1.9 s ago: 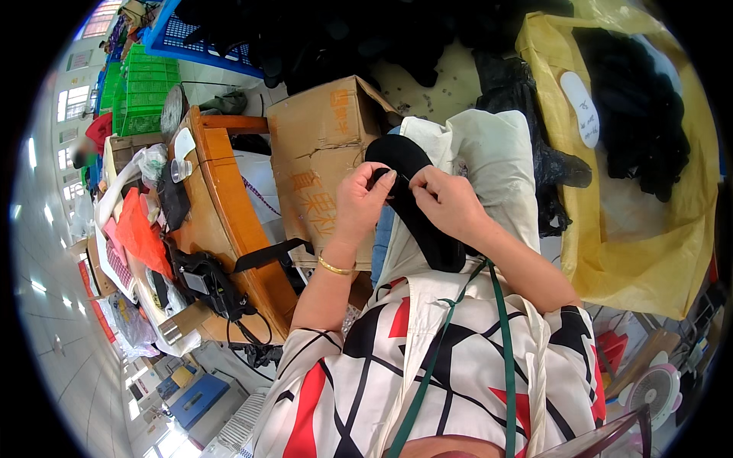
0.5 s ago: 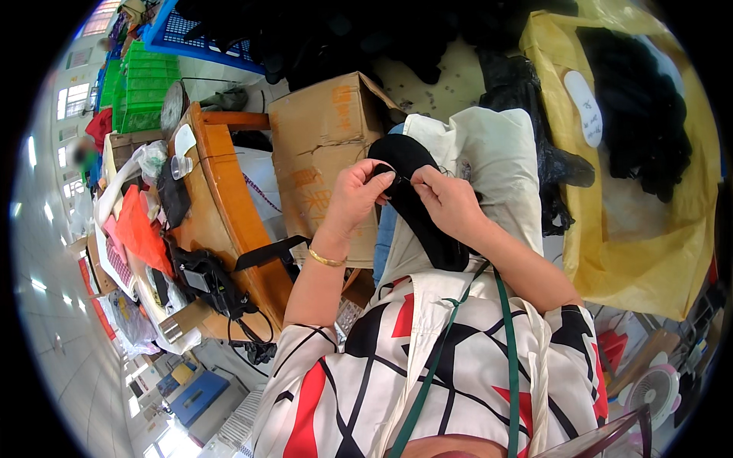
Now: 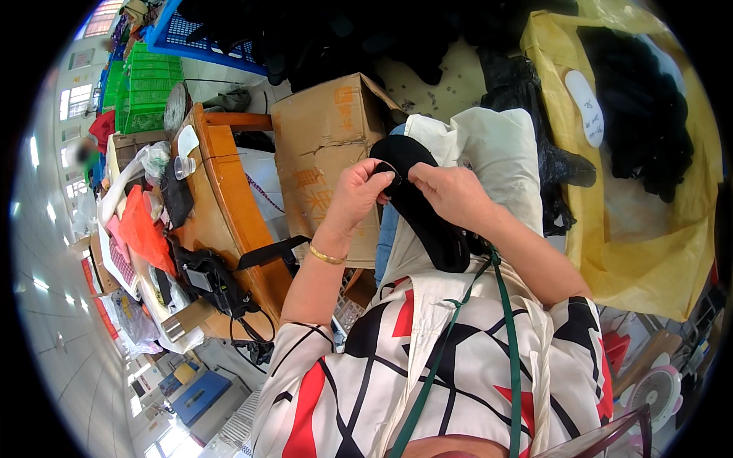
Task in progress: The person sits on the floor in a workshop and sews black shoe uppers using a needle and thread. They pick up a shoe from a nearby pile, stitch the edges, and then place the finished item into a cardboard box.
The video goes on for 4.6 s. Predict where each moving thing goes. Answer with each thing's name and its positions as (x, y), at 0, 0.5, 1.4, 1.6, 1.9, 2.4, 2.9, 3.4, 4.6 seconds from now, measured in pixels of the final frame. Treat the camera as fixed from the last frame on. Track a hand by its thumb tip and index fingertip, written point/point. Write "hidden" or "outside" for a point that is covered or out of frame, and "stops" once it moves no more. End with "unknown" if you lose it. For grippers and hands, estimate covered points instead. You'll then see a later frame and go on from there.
black cloth shoe: (421, 206) (422, 206) (422, 210) (422, 210) (424, 202) (426, 201) (421, 202) (424, 202) (440, 239)
needle with black thread: (407, 177) (406, 178) (394, 172) (390, 166) (454, 147) (538, 137) (439, 162) (439, 122) (475, 217)
left hand: (390, 175)/(394, 176) (389, 174)/(396, 174) (397, 174)/(397, 176) (399, 172)/(400, 175) (400, 172)/(398, 176) (392, 165)/(390, 176) (382, 176)/(374, 179) (408, 190)/(395, 160) (446, 203)/(461, 192)
right hand: (420, 182)/(418, 179) (420, 182)/(417, 178) (409, 169)/(414, 169) (397, 165)/(402, 163) (461, 126)/(457, 137) (562, 123)/(560, 120) (443, 170)/(445, 166) (445, 122)/(447, 125) (496, 199)/(496, 215)

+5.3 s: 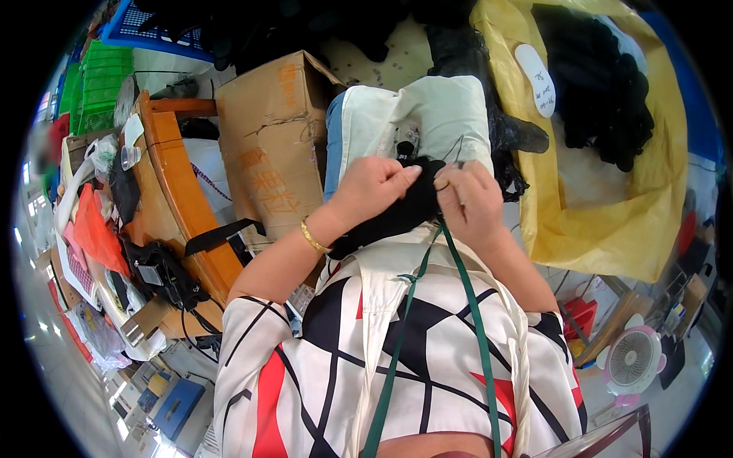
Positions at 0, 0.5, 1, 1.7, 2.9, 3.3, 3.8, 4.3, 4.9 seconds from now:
black cloth shoe: (395, 214) (405, 210) (405, 209) (404, 207) (402, 204) (404, 205) (402, 204) (411, 207) (410, 199)
needle with black thread: (438, 179) (501, 186) (412, 180) (485, 170) (539, 170) (544, 173) (621, 198) (665, 294) (557, 176)
left hand: (411, 178)/(397, 186) (405, 174)/(407, 183) (405, 193)/(400, 191) (403, 187)/(398, 191) (396, 185)/(391, 188) (409, 182)/(406, 169) (408, 181)/(398, 174) (434, 175)/(408, 188) (405, 168)/(404, 176)
right hand: (441, 181)/(447, 182) (499, 197)/(499, 187) (429, 186)/(426, 182) (498, 146)/(491, 150) (553, 146)/(547, 147) (562, 147)/(557, 148) (657, 187)/(654, 184) (690, 309)/(696, 293) (555, 162)/(555, 160)

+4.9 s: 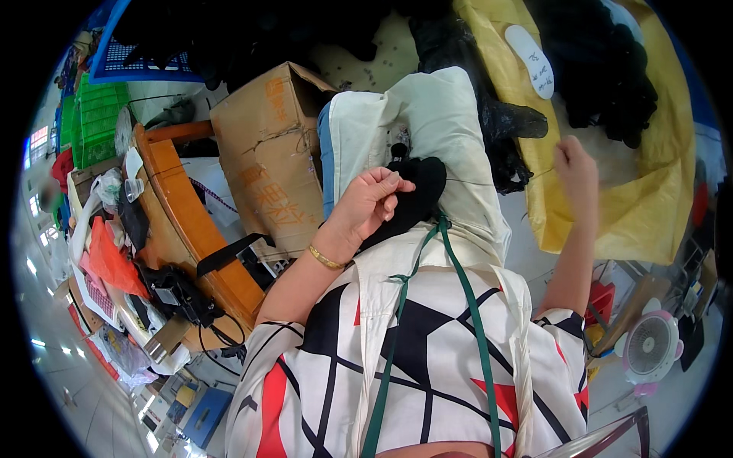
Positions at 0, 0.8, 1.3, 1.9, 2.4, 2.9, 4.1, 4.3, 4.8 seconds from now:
black cloth shoe: (404, 204) (398, 215) (398, 206) (415, 200) (423, 191) (420, 190) (407, 200) (405, 202) (398, 211)
needle with black thread: (558, 164) (397, 177) (551, 123) hidden hidden hidden hidden hidden (424, 144)
small scissors on green ribbon: (441, 218) (441, 218) (441, 218) hidden hidden hidden hidden hidden (411, 179)
left hand: (396, 173)/(396, 182) (396, 181)/(399, 184) (398, 183)/(398, 187) (413, 180)/(406, 183) (417, 167)/(411, 169) (416, 164)/(410, 164) (413, 166)/(409, 172) (410, 166)/(411, 170) (401, 167)/(402, 172)
right hand: (554, 149)/(554, 147) (406, 179)/(406, 175) (568, 110)/(566, 115) (598, 122)/(591, 116) (647, 79)/(642, 82) (460, 147)/(461, 140) (485, 225)/(479, 207) (467, 235)/(456, 217) (419, 188)/(440, 182)

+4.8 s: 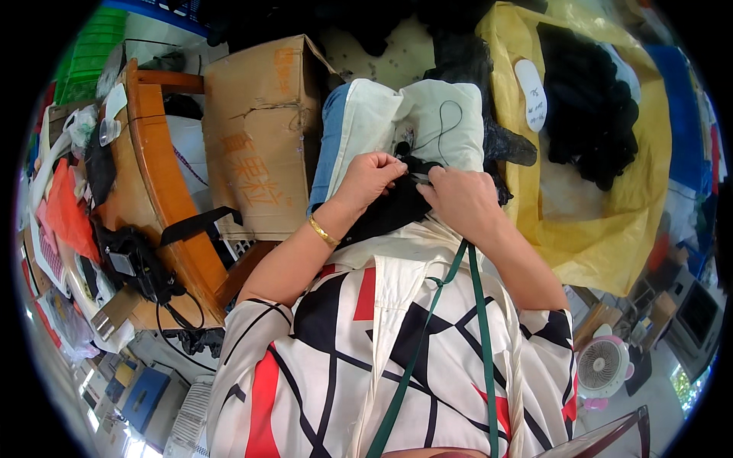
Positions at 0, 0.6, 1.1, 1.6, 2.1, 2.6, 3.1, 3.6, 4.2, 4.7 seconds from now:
black cloth shoe: (393, 208) (391, 208) (399, 207) (400, 203) (377, 147) (368, 155) hidden hidden hidden hidden
needle with black thread: (436, 149) (441, 146) (447, 152) (537, 164) (518, 160) (542, 163) (564, 166) (481, 163) hidden hidden
small scissors on green ribbon: (421, 179) (418, 181) (437, 185) (430, 202) (422, 218) (422, 218) (422, 218) (422, 218) (422, 218) hidden
left hand: (405, 165)/(404, 171) (402, 170)/(400, 176) (410, 188)/(409, 192) (412, 198)/(396, 200) (383, 181)/(385, 169) (390, 174)/(369, 181) (382, 131)/(370, 113) (325, 125)/(311, 127) (325, 61)/(322, 66) outside/(205, 14)
right hand: (423, 190)/(442, 188) (421, 196)/(434, 199) (445, 196)/(444, 193) (548, 157)/(548, 163) (539, 154)/(531, 144) (416, 159)/(433, 172) (596, 178)/(576, 162) (486, 156)/(476, 158) (490, 122)/(483, 126) (477, 97)/(472, 104)

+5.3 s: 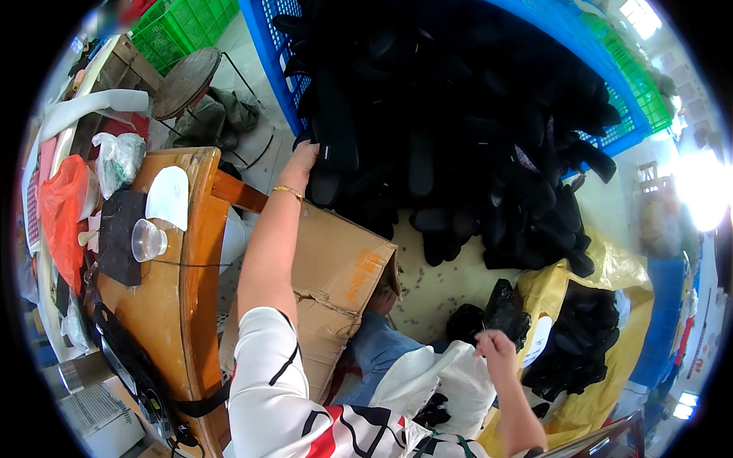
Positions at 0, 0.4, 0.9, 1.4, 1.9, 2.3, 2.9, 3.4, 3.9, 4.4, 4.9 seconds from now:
needle with black thread: hidden hidden hidden hidden hidden (383, 306) (532, 401) (532, 413) (525, 386) (519, 310) hidden
bunch of black cloth shoes: (336, 137) (338, 136) (345, 166) (381, 220) (293, 298) (303, 299) (297, 300) (291, 294) (282, 280) stops
left hand: (323, 147)/(320, 142) (331, 138)/(327, 124) (335, 148)/(342, 152) (376, 230)/(378, 216) (302, 336)/(301, 322) (305, 337)/(304, 326) (295, 364)/(300, 359) (276, 365)/(288, 356) (282, 374)/(270, 364) (439, 160)/(433, 161) (477, 124)/(470, 130)
right hand: (483, 334)/(477, 336) (420, 223)/(411, 232) (386, 182)/(380, 192) (417, 233)/(407, 230) (332, 306)/(352, 285) (386, 312)/(390, 297) (541, 398)/(551, 379) (552, 407)/(550, 400) (532, 385)/(530, 382) (527, 305)/(521, 305) (526, 180)/(508, 191)

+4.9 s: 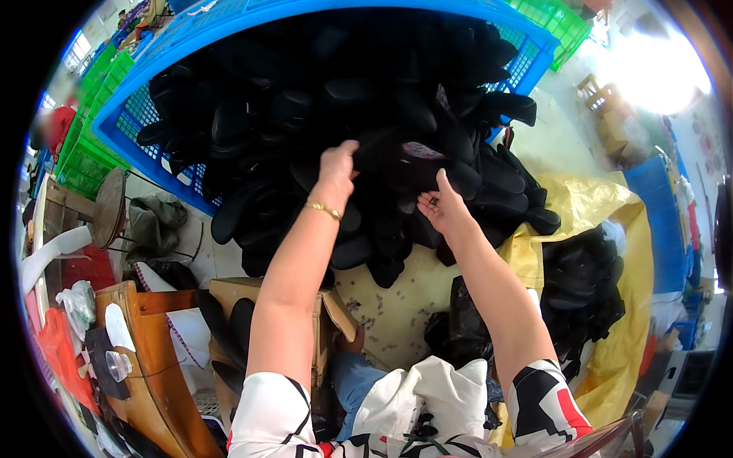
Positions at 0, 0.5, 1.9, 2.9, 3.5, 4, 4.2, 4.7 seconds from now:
needle with black thread: hidden hidden hidden hidden (439, 448) outside outside outside
bunch of black cloth shoes: (387, 160) (401, 159) (328, 311) (256, 398) (266, 394) stops
black shoe with floral lining: (429, 158) (452, 169) (449, 311) (253, 434) (272, 435) stops
small black fabric ornament: hidden hidden hidden hidden hidden (420, 430) (418, 426) outside
left hand: (354, 140)/(355, 148) (403, 173)/(397, 167) (352, 365)/(340, 321) (274, 423)/(275, 410) (339, 452)/(341, 449) (414, 434)/(400, 424) (413, 429)/(400, 426) outside
right hand: (439, 170)/(427, 188) (443, 174)/(432, 182) (466, 314)/(459, 305) (274, 439)/(273, 413) (447, 448)/(443, 434) outside outside outside

